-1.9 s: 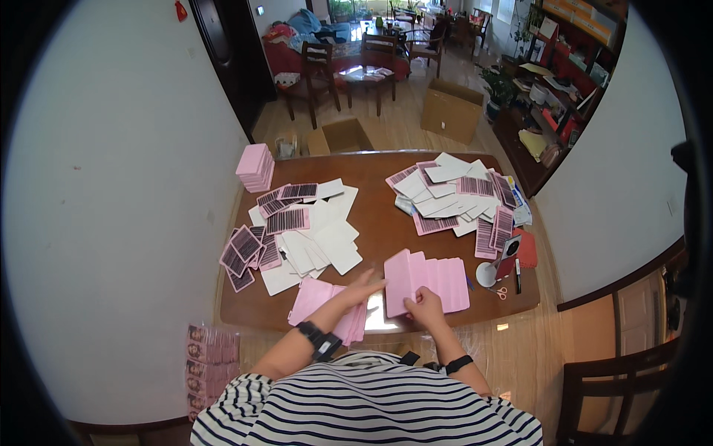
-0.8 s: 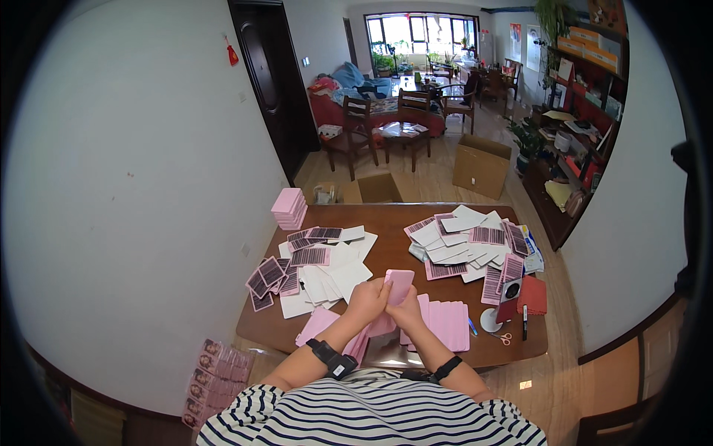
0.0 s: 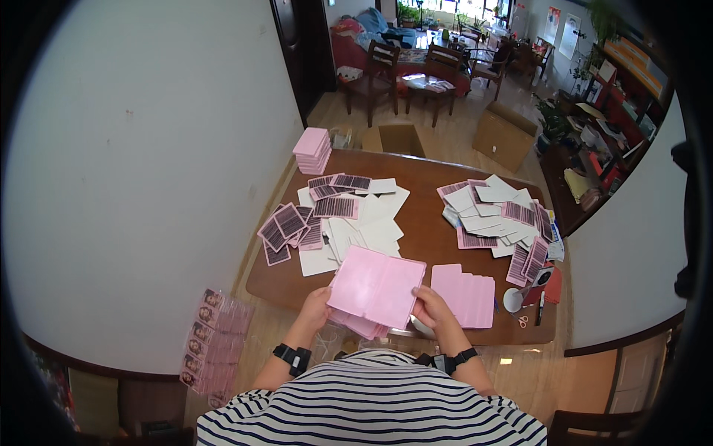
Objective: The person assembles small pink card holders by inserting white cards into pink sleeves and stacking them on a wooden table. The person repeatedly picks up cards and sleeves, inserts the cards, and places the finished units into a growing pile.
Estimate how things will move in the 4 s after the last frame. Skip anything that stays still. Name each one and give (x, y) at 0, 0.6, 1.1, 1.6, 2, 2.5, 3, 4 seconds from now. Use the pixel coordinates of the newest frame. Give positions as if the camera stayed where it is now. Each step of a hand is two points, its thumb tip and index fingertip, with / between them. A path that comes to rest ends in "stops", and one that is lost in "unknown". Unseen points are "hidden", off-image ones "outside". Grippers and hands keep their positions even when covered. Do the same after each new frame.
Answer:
pink plastic hinged case: (377, 288) (360, 298) (357, 300) (357, 300) (357, 300) (357, 300) (357, 300) hidden
pink plastic hinged case: (446, 287) (445, 286) (437, 278) (447, 290) (445, 277) (425, 282) (378, 279) (361, 296)
left hand: (334, 289)/(344, 289) (340, 295)/(336, 284) (440, 287)/(424, 266) (455, 302)/(450, 265) (452, 285)/(450, 266) (417, 258)/(413, 277) (353, 290)/(357, 295) (383, 292)/(380, 279)
right hand: (410, 290)/(399, 283) (437, 308)/(462, 297) (420, 303)/(432, 288) (439, 294)/(438, 269) (433, 281)/(438, 261) (407, 281)/(431, 265) (385, 277)/(383, 271) (446, 307)/(462, 298)

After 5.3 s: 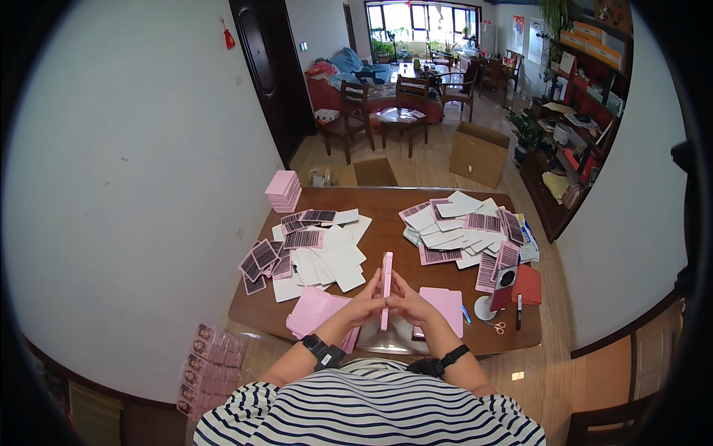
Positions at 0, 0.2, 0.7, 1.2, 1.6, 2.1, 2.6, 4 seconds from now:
pink plastic hinged case: (387, 290) (367, 279) (373, 301) (375, 303) (389, 308) (403, 295) (376, 295) (393, 266)
stack of open pink cases: (324, 321) (324, 321) (324, 321) (324, 321) (324, 321) (324, 321) (324, 321) (395, 268)
left hand: (388, 296)/(385, 270) (370, 280)/(357, 263) (361, 307)/(384, 296) (384, 305)/(390, 293) (388, 290)/(387, 291) (398, 284)/(401, 286) (335, 291)/(343, 290) (378, 272)/(369, 269)
right hand: (388, 297)/(388, 271) (379, 315)/(384, 275) (397, 297)/(392, 293) (374, 306)/(377, 294) (380, 305)/(391, 301) (401, 290)/(401, 295) (404, 296)/(388, 294) (415, 273)/(424, 271)

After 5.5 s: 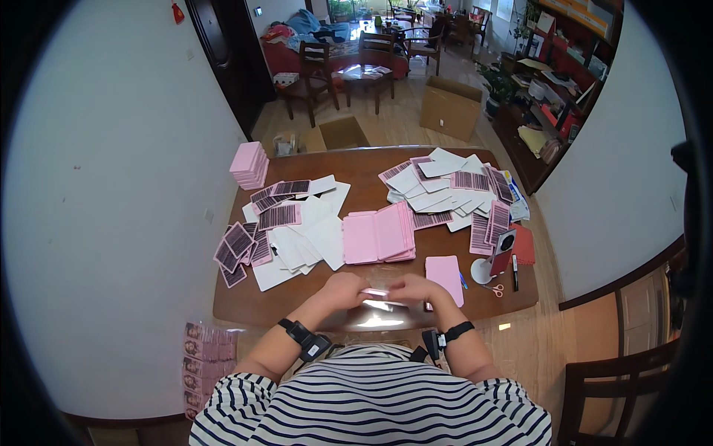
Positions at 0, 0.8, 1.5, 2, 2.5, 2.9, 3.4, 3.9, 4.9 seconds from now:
pink plastic hinged case: (377, 294) (358, 283) (383, 276) (368, 270) (374, 237) (365, 234) (365, 234) (365, 234) hidden
pink plastic hinged case: (444, 279) (444, 279) (444, 279) (444, 279) (442, 280) (439, 275) (386, 272) (359, 279) (364, 238)
left hand: (367, 303)/(367, 291) (364, 291)/(373, 275) (362, 286)/(365, 288) (330, 276)/(339, 275) (348, 251)/(342, 239) (398, 277)/(405, 252) (397, 295)/(398, 252) (376, 282)/(384, 273) (328, 255)/(339, 253)
right hand: (394, 296)/(390, 286) (354, 290)/(366, 264) (370, 272)/(388, 268) (400, 264)/(389, 264) (428, 292)/(463, 273) (437, 305)/(459, 276) (401, 281)/(432, 253) (364, 282)/(375, 262) (407, 238)/(392, 236)

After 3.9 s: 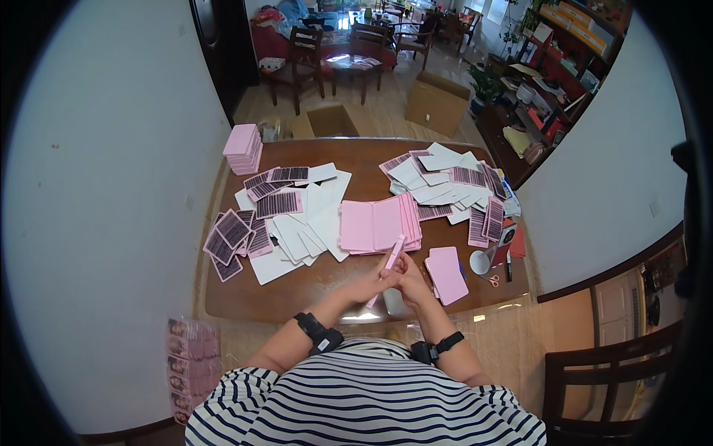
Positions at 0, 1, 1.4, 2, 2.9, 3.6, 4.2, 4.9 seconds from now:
pink plastic hinged case: (387, 270) (383, 229) (381, 220) (380, 215) (380, 215) (380, 215) hidden hidden
pink plastic hinged case: (447, 275) (447, 275) (439, 281) (431, 275) (381, 271) (378, 239) (369, 228) (371, 225)
pink plastic hinged case: hidden hidden (444, 266) (444, 266) (444, 266) (444, 266) (448, 274) (416, 268)
left hand: (398, 273)/(401, 264) (336, 245)/(346, 243) (342, 236)/(344, 237) (421, 299)/(430, 254) (382, 251)/(374, 257) (347, 252)/(355, 256) (342, 245)/(333, 243) (427, 285)/(430, 243)
right hand: (381, 273)/(387, 252) (418, 230)/(401, 227) (436, 274)/(454, 260) (435, 284)/(446, 244) (371, 273)/(385, 255) (406, 237)/(394, 232) (431, 245)/(445, 239) (439, 263)/(458, 233)

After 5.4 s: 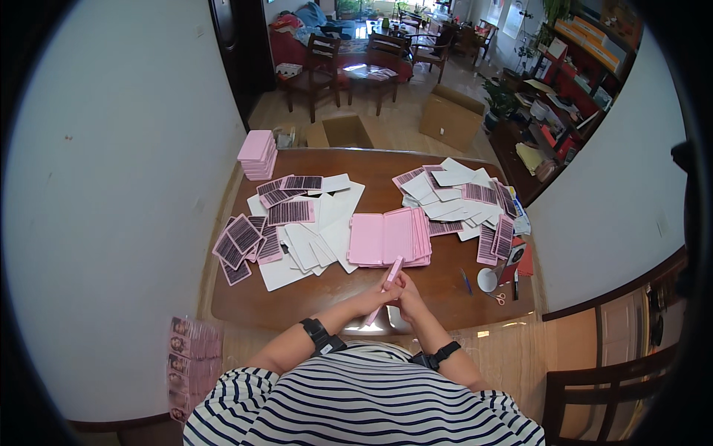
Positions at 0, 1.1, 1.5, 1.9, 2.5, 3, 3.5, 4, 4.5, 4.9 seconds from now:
pink plastic hinged case: (384, 290) (398, 291) (378, 299) (385, 310) stops
eyelash card with white back: (291, 213) (291, 213) (291, 213) (291, 213) (292, 214) (304, 203) (348, 291) (355, 306) (353, 340) (286, 328)
blue tweezers: (467, 282) (467, 282) (467, 282) (467, 282) (470, 282) (451, 297) (360, 261) (403, 339) (350, 320) (357, 376)
white adhesive backing strip: hidden hidden hidden hidden hidden hidden (356, 287) (373, 338) hidden hidden
white adhesive backing strip: hidden hidden hidden hidden hidden hidden hidden hidden (348, 338) (344, 377)
left hand: (399, 290)/(404, 282) (382, 307)/(382, 308) (336, 308)/(343, 306) (333, 315)/(328, 317) (307, 229)/(310, 198) (313, 215)/(316, 183) (330, 261)/(351, 247) (326, 277)/(344, 256) (329, 317)/(343, 298) (251, 307)/(268, 288)
right hand: (384, 285)/(387, 275) (392, 280)/(395, 279) (401, 291)/(387, 289) (447, 292)/(449, 293) (471, 290)/(474, 288) (452, 301)/(456, 297) (363, 270)/(361, 266) (398, 343)/(399, 342) (346, 318)/(347, 319) (362, 373)/(365, 371)

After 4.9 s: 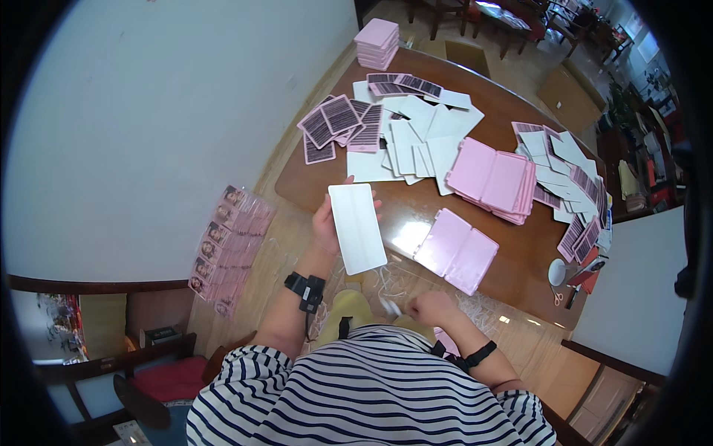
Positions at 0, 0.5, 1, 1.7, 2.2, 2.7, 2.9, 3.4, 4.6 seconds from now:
eyelash card with white back: (358, 229) (327, 216) (314, 188) (481, 264) (499, 269) (479, 263) (473, 265) (466, 265) (464, 266)
blue tweezers: (409, 311) (372, 196) (371, 235) (511, 275) (533, 272) (516, 256) (507, 256) (498, 253) (494, 258)
left hand: (328, 192)/(355, 177) (314, 185)/(345, 174) (301, 163)/(325, 153) (472, 288)/(463, 235) (439, 274)/(450, 242) (444, 276)/(439, 247) (449, 296)/(437, 254) (449, 296)/(436, 253) (449, 294)/(444, 258)
right hand: (410, 307)/(413, 307) (373, 200)/(376, 200) (378, 250)/(381, 252) (501, 276)/(502, 272) (524, 274)/(523, 271) (507, 259)/(505, 259) (500, 258)/(498, 258) (491, 256)/(491, 255) (489, 257)/(491, 255)

